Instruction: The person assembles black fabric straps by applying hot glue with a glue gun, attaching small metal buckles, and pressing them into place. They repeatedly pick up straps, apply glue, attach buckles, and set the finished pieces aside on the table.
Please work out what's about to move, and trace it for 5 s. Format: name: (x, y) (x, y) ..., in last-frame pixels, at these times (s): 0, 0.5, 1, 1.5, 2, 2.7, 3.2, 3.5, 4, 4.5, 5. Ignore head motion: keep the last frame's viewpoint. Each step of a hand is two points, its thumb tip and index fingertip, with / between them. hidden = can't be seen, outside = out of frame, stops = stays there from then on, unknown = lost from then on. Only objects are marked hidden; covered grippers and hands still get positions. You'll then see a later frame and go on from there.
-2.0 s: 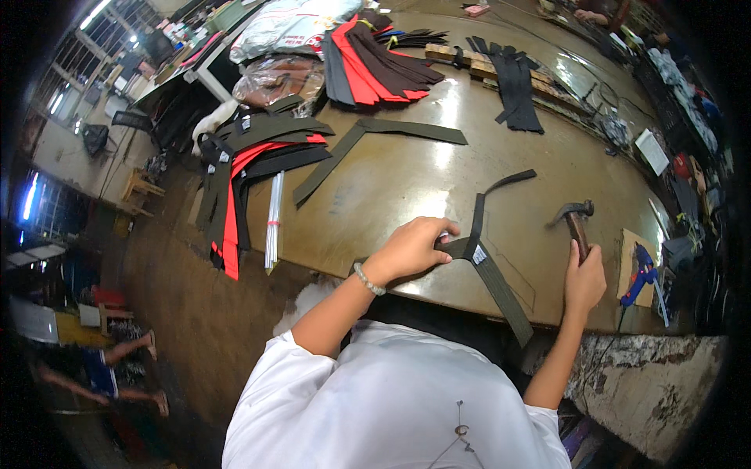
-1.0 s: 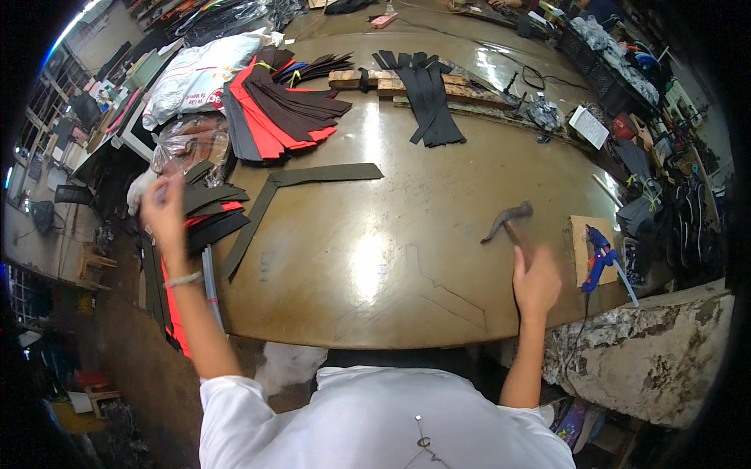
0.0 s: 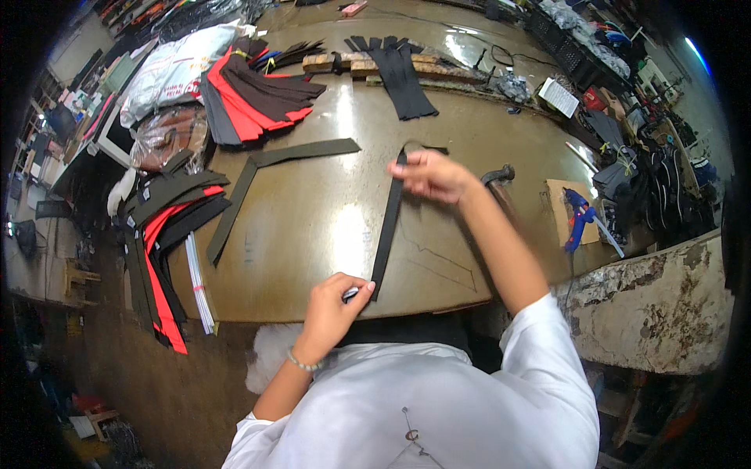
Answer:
blue hot glue gun: (580, 216) (580, 216) (580, 216) (497, 188) (423, 227) (457, 179) (583, 204) stops
narrow black fabric strip: (390, 223) (370, 206) stops
olive V-shaped webbing strap: (255, 159) (255, 159) (255, 159) (255, 159) (255, 159) (255, 159) (251, 164) (247, 154) (368, 174) (375, 227) (374, 227)
bunch of black and white labels: (350, 293) (355, 298) (356, 304) (356, 304) (355, 303) hidden hidden hidden (315, 193) (355, 306) (357, 308)
left hand: (372, 287)/(364, 289) (380, 309)/(379, 292) (378, 317)/(382, 301) (379, 317)/(381, 302) (380, 317)/(382, 302) (383, 320)/(377, 297) (258, 174)/(240, 174) (255, 165)/(238, 160) (347, 195)/(335, 166) (379, 319)/(381, 307) (379, 318)/(380, 310)
right hand: (395, 171)/(390, 172) (368, 132)/(380, 120) (571, 225)/(594, 229) (493, 204)/(506, 183) (421, 241)/(427, 212) (461, 196)/(470, 169) (575, 225)/(579, 246) (544, 199)/(550, 202) (387, 184)/(386, 158) (384, 223)/(385, 213) (380, 227)/(382, 215)

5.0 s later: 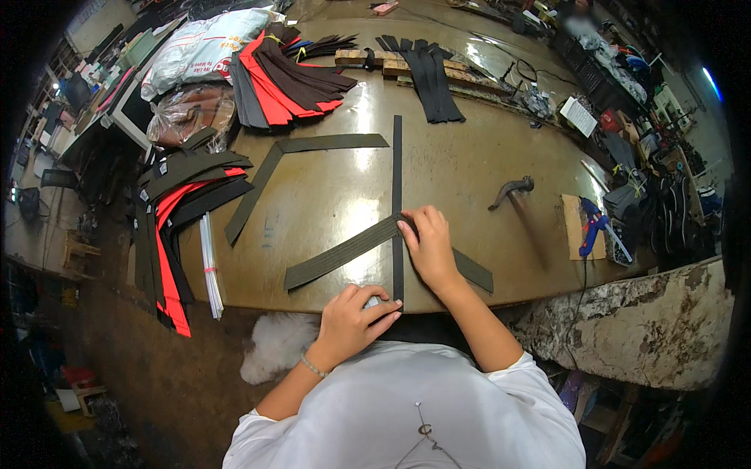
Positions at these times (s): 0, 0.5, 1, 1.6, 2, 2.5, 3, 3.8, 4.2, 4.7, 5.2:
blue hot glue gun: (593, 223) (593, 223) (597, 211) (444, 200) (438, 212) (574, 199) (594, 236) stops
small dark folded tag: hidden hidden hidden hidden hidden hidden hidden (473, 163) (461, 190) (508, 241) (488, 238)
bunch of black and white labels: (373, 303) (366, 269) (359, 235) (357, 238) (356, 238) (354, 236) (349, 240) (350, 237) (335, 234) (293, 264) (279, 260)
left hand: (395, 315)/(397, 306) (384, 237)/(390, 225) (377, 229)/(368, 221) (373, 232)/(365, 234) (374, 231)/(367, 231) (374, 229)/(365, 226) (369, 232)/(360, 232) (368, 228)/(360, 228) (359, 223)/(349, 225) (313, 248)/(305, 251) (300, 245)/(293, 249)
right hand: (402, 224)/(405, 213) (408, 235)/(398, 219) (588, 208)/(602, 208) (441, 210)/(451, 190) (438, 222)/(448, 201) (566, 200)/(570, 203) (552, 157)/(554, 162) (476, 165)/(478, 161) (467, 191)/(463, 190) (513, 237)/(510, 231) (487, 240)/(488, 225)

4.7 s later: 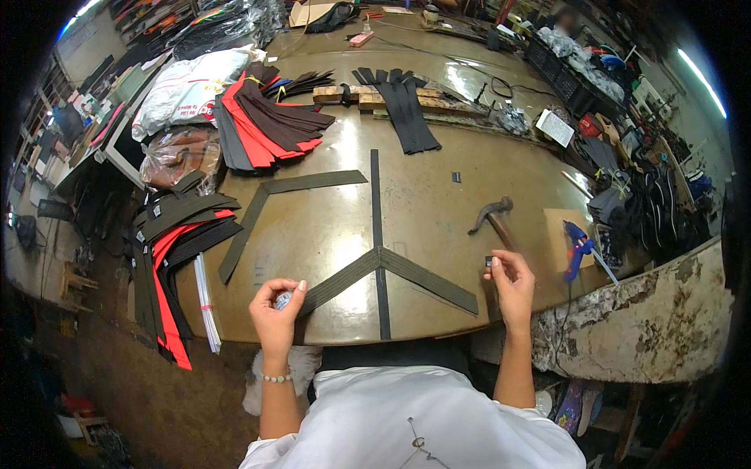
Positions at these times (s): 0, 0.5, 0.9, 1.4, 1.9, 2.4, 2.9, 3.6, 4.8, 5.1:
claw hammer with wooden handle: (502, 232) (502, 232) (502, 232) (502, 232) (502, 232) (502, 232) (502, 232) (502, 232) (490, 233) (435, 277)
narrow black fabric strip: (378, 236) (378, 236) (378, 236) (378, 236) (391, 253) (392, 252) (392, 251) (390, 230) stops
olive V-shaped webbing strap: (379, 257) (379, 257) (379, 257) (379, 257) (389, 274) stops
small dark folded tag: (489, 263) (469, 261) (446, 269) (399, 262) (397, 276) stops
bunch of black and white labels: (283, 300) (269, 297) (281, 291) (321, 313) (362, 334) (366, 309) (369, 287) hidden (350, 294) (354, 301)
left hand: (301, 285)/(294, 287) (289, 282)/(282, 286) (302, 275)/(295, 280) (341, 273)/(345, 255) (381, 351)/(390, 324) (385, 300)/(381, 283) (387, 286)/(380, 280) (391, 282)/(382, 267) (354, 291)/(358, 275) (364, 294)/(362, 276)
right hand: (495, 258)/(492, 252) (468, 264)/(468, 249) (448, 270)/(448, 261) (404, 261)/(406, 253) (399, 273)/(402, 269) (402, 272)/(405, 260) (402, 278)/(403, 266) (389, 245)/(397, 245) (489, 248)/(489, 257) (426, 294)/(441, 293)

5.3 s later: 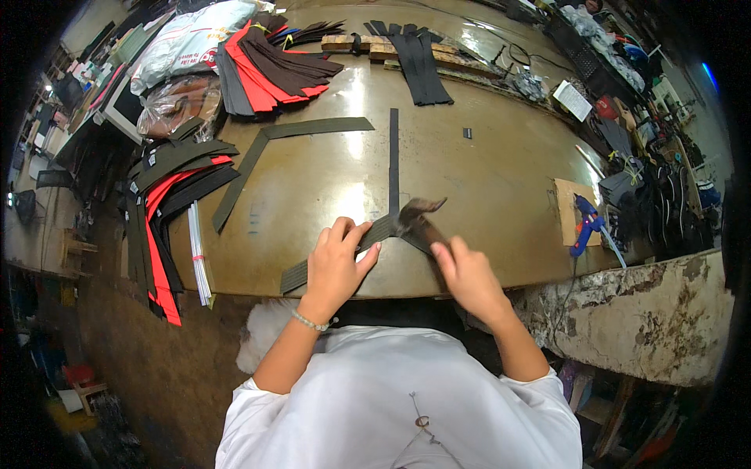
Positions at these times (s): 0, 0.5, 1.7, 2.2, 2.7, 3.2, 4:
claw hammer with wooden handle: (431, 238) (522, 205) stops
blue hot glue gun: (588, 222) (588, 222) (588, 222) (588, 222) (589, 220) (561, 178) (595, 219)
narrow black fabric strip: (394, 176) (403, 146) (386, 240) (396, 234) (391, 243) stops
olive V-shaped webbing strap: (390, 226) (366, 172) (387, 221) (393, 228) stops
left hand: (376, 248)/(369, 231) (368, 214)/(374, 215) (380, 225)/(376, 213) (377, 230)/(389, 217) (378, 223)/(382, 210) (379, 245)/(388, 230) (382, 247)/(387, 231)
right hand: (435, 250)/(451, 254) (433, 200)/(421, 200) (393, 217)/(386, 205) (403, 258)/(386, 248) (584, 230)/(596, 238) (555, 190)/(571, 180) (403, 248)/(392, 234)

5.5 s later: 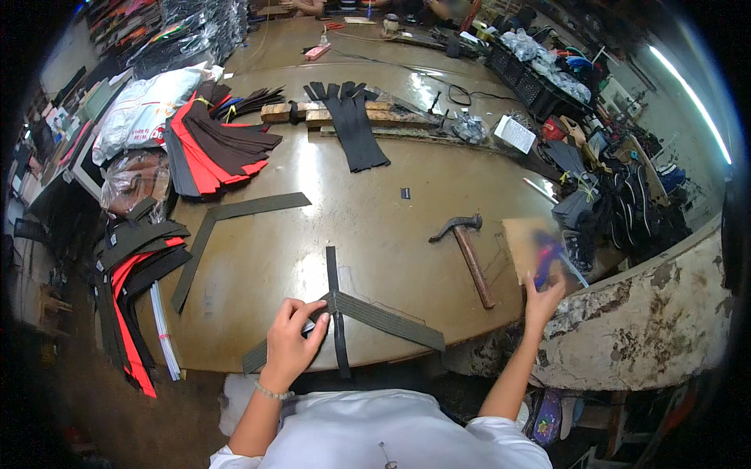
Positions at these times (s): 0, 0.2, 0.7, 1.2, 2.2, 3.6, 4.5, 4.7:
blue hot glue gun: (547, 254) (552, 248) (380, 278) (373, 289) (547, 257) stops
small white printed label: hidden hidden hidden hidden (308, 313) (307, 320) (335, 342) (329, 338)
bunch of black and white labels: hidden hidden (301, 316) (303, 316) (308, 317) (288, 318) (304, 340) (303, 333)
left hand: (322, 319)/(321, 307) (311, 321)/(310, 310) (321, 317)/(326, 305) (321, 318)/(327, 304) (286, 291)/(302, 261) (283, 310)/(278, 283) (333, 336)/(325, 331) (325, 323)/(320, 327)
right hand: (533, 272)/(554, 268) (544, 248)/(561, 241) (385, 290)/(394, 263) (375, 302)/(385, 274) (350, 331)/(348, 309) (332, 326)/(327, 318) (334, 334)/(332, 327) (330, 339)/(328, 330)

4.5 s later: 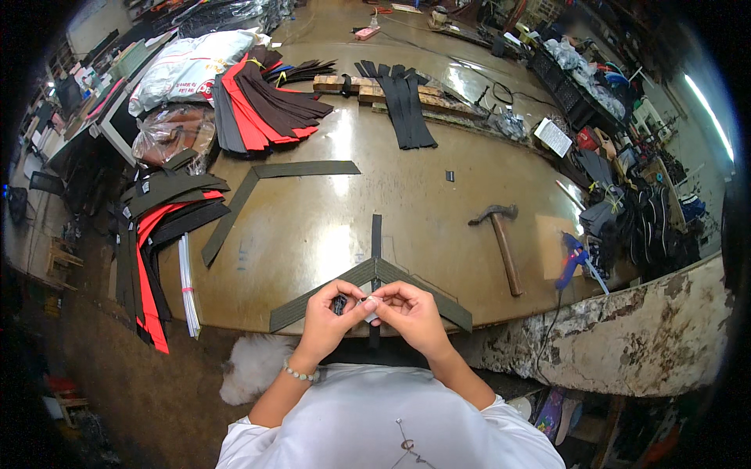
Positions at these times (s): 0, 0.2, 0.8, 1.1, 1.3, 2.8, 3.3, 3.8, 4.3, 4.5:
small white printed label: (371, 310) (366, 304) (375, 280) (379, 276) (384, 278) (371, 268) (373, 267) (373, 267) (368, 270) hidden
bunch of black and white labels: (339, 305) (340, 297) (334, 288) (335, 283) (341, 286) (344, 272) hidden hidden hidden hidden
left hand: (370, 303)/(362, 298) (365, 289)/(358, 293) (364, 282)/(363, 275) (368, 279)/(367, 272) (374, 279)/(373, 273) (363, 271)/(353, 272) (365, 273)/(361, 269) (364, 274)/(365, 267) (373, 276)/(365, 265) (375, 275)/(373, 258)
right hand: (372, 301)/(370, 294) (367, 306)/(366, 297) (382, 284)/(378, 278) (389, 283)/(380, 272) (391, 281)/(381, 272) (375, 267)/(381, 268) (388, 280)/(402, 273) (390, 271)/(383, 258) (386, 252)/(380, 246) (383, 240)/(377, 235)

